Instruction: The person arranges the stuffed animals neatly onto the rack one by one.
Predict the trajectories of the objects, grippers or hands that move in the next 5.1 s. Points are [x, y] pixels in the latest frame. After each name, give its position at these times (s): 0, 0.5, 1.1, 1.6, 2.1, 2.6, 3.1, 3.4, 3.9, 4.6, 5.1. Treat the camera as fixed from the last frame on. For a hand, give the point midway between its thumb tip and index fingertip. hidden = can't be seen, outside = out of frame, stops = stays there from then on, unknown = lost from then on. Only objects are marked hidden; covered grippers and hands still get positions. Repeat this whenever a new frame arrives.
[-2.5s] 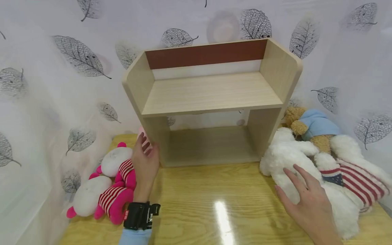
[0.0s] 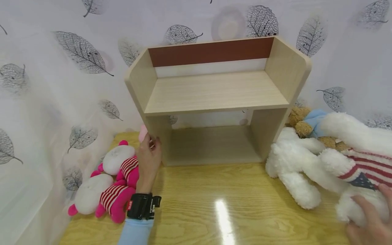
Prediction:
white teddy bear in striped flag sweater: [369, 171] [359, 171] [281, 156] [258, 160] [257, 162] [242, 169] [237, 168] [235, 171] [235, 178] stops

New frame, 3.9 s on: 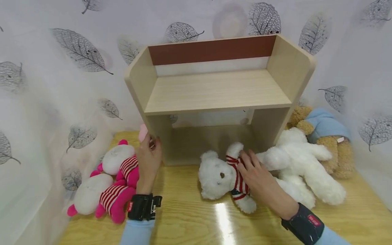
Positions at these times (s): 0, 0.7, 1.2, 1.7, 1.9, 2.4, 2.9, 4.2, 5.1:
white teddy bear in striped flag sweater: [237, 178] [238, 178] [237, 179] [234, 179] [230, 178] [221, 169] [209, 153] [186, 136] [179, 129]
right hand: [247, 172] [239, 174] [236, 174] [233, 174] [231, 172] [222, 163] [209, 148] [188, 130] [184, 122]

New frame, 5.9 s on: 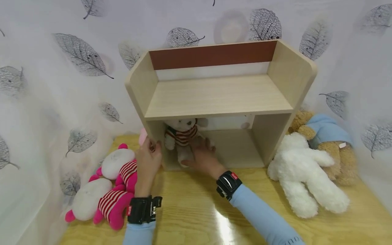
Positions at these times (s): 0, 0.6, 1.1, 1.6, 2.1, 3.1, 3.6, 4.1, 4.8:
plain white teddy bear: [300, 166] [300, 166] [300, 166] [300, 166] [300, 166] [301, 168] [310, 168] [319, 167] [303, 182]
right hand: [184, 148] [181, 145] [191, 151] [225, 164] [267, 164] [314, 165] unknown

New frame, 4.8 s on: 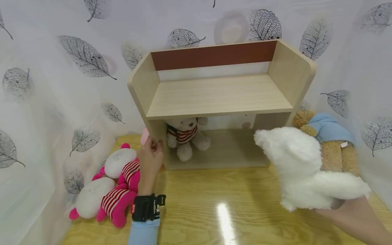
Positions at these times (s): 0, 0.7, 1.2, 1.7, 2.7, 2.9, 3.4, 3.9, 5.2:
plain white teddy bear: [303, 180] [272, 170] [277, 172] [287, 182] [278, 179] [278, 180] [277, 180] [271, 177] [229, 142]
right hand: [314, 193] [275, 178] [287, 178] [285, 178] [272, 181] [272, 180] [274, 181] [268, 177] [235, 137]

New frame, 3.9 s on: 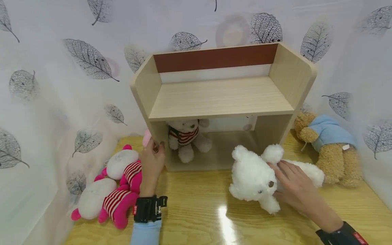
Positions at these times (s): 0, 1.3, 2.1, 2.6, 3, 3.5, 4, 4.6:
plain white teddy bear: [272, 178] [231, 144] [224, 138] [218, 139] [214, 140] stops
right hand: [270, 179] [236, 139] [230, 125] [224, 127] [218, 129] [217, 132] [216, 143] [213, 143]

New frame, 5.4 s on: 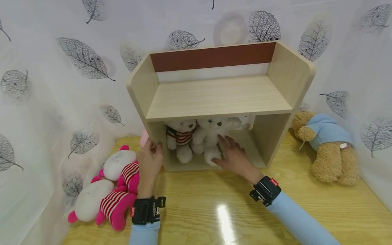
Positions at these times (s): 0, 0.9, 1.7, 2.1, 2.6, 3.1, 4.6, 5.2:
brown teddy bear in blue hoodie: [328, 133] [328, 133] [328, 133] [329, 135] [323, 136] [313, 145] [319, 149] [318, 146]
right hand: [216, 147] [251, 169] [314, 155] [317, 163] [319, 163] [327, 171] [343, 147] [314, 150]

